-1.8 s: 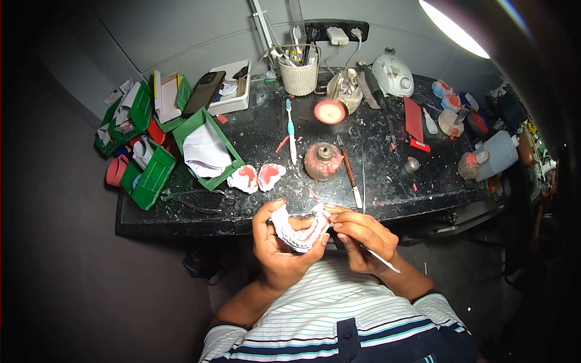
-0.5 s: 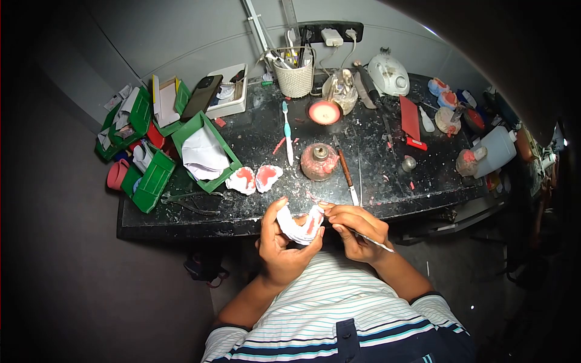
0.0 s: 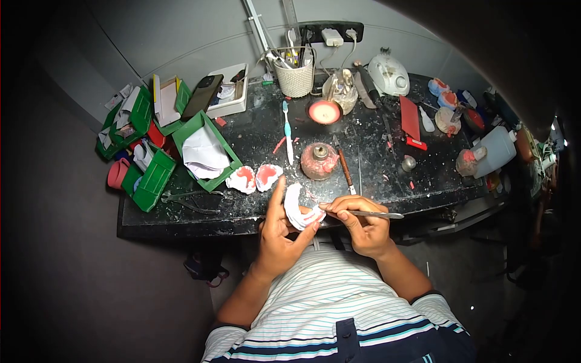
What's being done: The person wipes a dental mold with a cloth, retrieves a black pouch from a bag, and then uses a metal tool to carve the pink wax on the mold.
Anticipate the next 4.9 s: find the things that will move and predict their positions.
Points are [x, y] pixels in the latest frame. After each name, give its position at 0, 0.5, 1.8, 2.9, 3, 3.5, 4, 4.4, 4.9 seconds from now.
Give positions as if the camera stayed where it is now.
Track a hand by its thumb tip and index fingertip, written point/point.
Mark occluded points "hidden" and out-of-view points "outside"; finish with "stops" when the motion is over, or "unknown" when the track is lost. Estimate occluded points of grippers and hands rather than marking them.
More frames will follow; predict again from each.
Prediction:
metal wax carving tool: [365, 213] [358, 215] [354, 212] [363, 225] [359, 229] [360, 228] [368, 225] [381, 215] [363, 227]
left hand: [314, 223]/[283, 181] [320, 226]/[295, 185] [321, 228]/[294, 190] [326, 235]/[287, 189] [325, 235]/[289, 189] [305, 238]/[289, 187] [286, 226]/[286, 189] [270, 211]/[289, 198] [292, 217]/[297, 195]
right hand: [343, 210]/[338, 210] [335, 215]/[327, 214] [333, 217]/[325, 217] [341, 222]/[332, 210] [335, 222]/[327, 209] [338, 219]/[329, 206] [343, 218]/[341, 205] [363, 217]/[354, 210] [342, 215]/[339, 206]

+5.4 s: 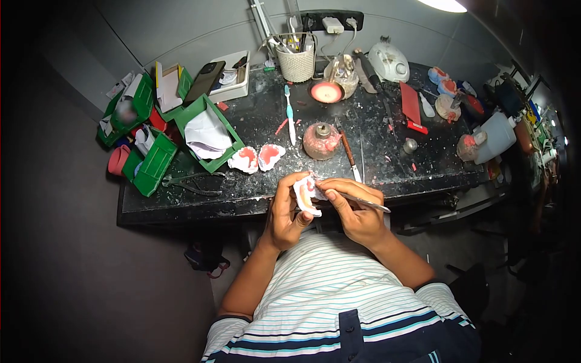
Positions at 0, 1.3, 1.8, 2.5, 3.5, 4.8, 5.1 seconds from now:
left hand: [311, 217]/[304, 173] [311, 219]/[300, 173] [310, 219]/[300, 173] [285, 184]/[306, 181] [299, 178]/[311, 188] stops

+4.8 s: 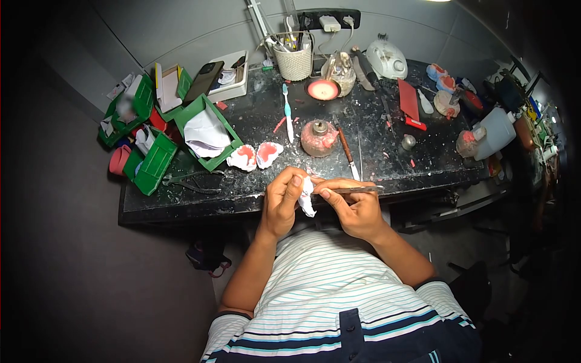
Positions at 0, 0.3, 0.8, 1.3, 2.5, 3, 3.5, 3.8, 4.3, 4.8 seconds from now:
white dental mold with pink wax: [307, 195] [307, 196] [295, 189] [293, 186] [288, 184] [278, 185] [281, 195] [284, 189] [288, 180] [293, 189]
metal wax carving tool: [349, 190] [349, 190] [360, 191] [352, 209] [356, 206] [343, 213] [328, 229] [345, 203] [340, 206] [348, 203]
left hand: [297, 175]/[309, 185] [298, 176]/[309, 185] [268, 169]/[300, 176] [266, 169]/[296, 169] [257, 165]/[291, 170] [248, 163]/[290, 168] [257, 171]/[289, 178] [252, 159]/[296, 184] [269, 166]/[298, 160] [285, 169]/[308, 171]
right hand: [323, 192]/[317, 189] [324, 192]/[318, 190] [332, 189]/[324, 170] [330, 194]/[311, 181] [327, 195]/[313, 176] [317, 201]/[307, 180] [299, 216]/[294, 198] [318, 196]/[313, 182] [315, 202]/[311, 191] [321, 194]/[318, 187]

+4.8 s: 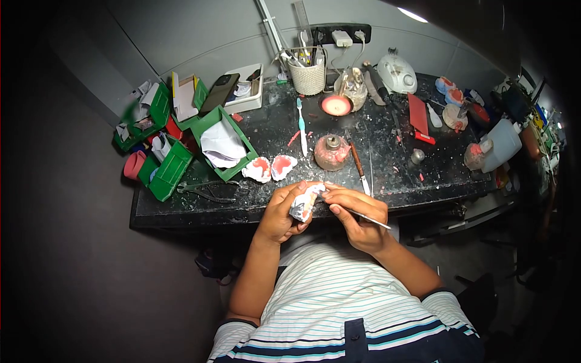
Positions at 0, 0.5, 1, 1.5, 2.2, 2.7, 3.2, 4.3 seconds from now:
white dental mold with pink wax: [306, 201] [306, 201] [306, 201] [306, 200] [305, 201] [308, 197] [313, 199] [318, 202]
metal wax carving tool: [359, 215] [355, 217] [354, 218] [356, 218] [355, 217] [378, 192] [365, 200] [366, 196]
left hand: [299, 181]/[321, 184] [299, 179]/[320, 184] [301, 180]/[322, 184] [299, 179]/[319, 184] [299, 180]/[321, 185] [299, 179]/[322, 178] [306, 184]/[323, 173] [312, 186]/[323, 176]
right hand: [333, 206]/[330, 199] [330, 206]/[327, 200] [331, 206]/[327, 200] [331, 207]/[328, 200] [331, 208]/[327, 201] [356, 197]/[351, 196] [343, 194]/[338, 185] [344, 192]/[333, 187]

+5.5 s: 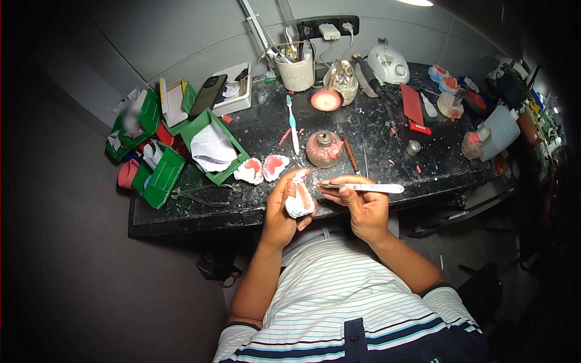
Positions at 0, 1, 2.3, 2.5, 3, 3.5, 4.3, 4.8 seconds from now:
metal wax carving tool: [363, 188] [358, 207] [356, 212] stops
left hand: [290, 181]/[309, 172] [290, 187]/[313, 179] [297, 185]/[316, 179] [296, 184]/[314, 177] [299, 186]/[317, 182] stops
right hand: [343, 187]/[332, 182] [330, 204]/[326, 192] [329, 207]/[325, 200] [330, 202]/[327, 196] [331, 206]/[326, 202] stops

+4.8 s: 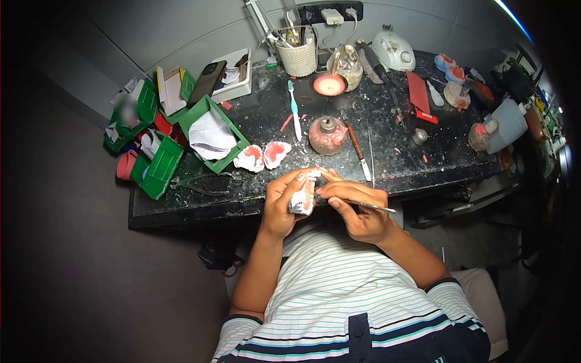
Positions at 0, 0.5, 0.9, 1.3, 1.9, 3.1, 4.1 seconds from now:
white dental mold with pink wax: [304, 194] [303, 194] [304, 194] [304, 194] [303, 193] [306, 189] [313, 184]
metal wax carving tool: [359, 203] [359, 202] [361, 200] [362, 199] [359, 199] [355, 225] hidden
right hand: [331, 199]/[326, 194] [332, 199]/[326, 192] [333, 197]/[328, 192] [335, 198]/[329, 194] [332, 197]/[325, 194] [325, 206]/[322, 190] [511, 309]/[500, 286]

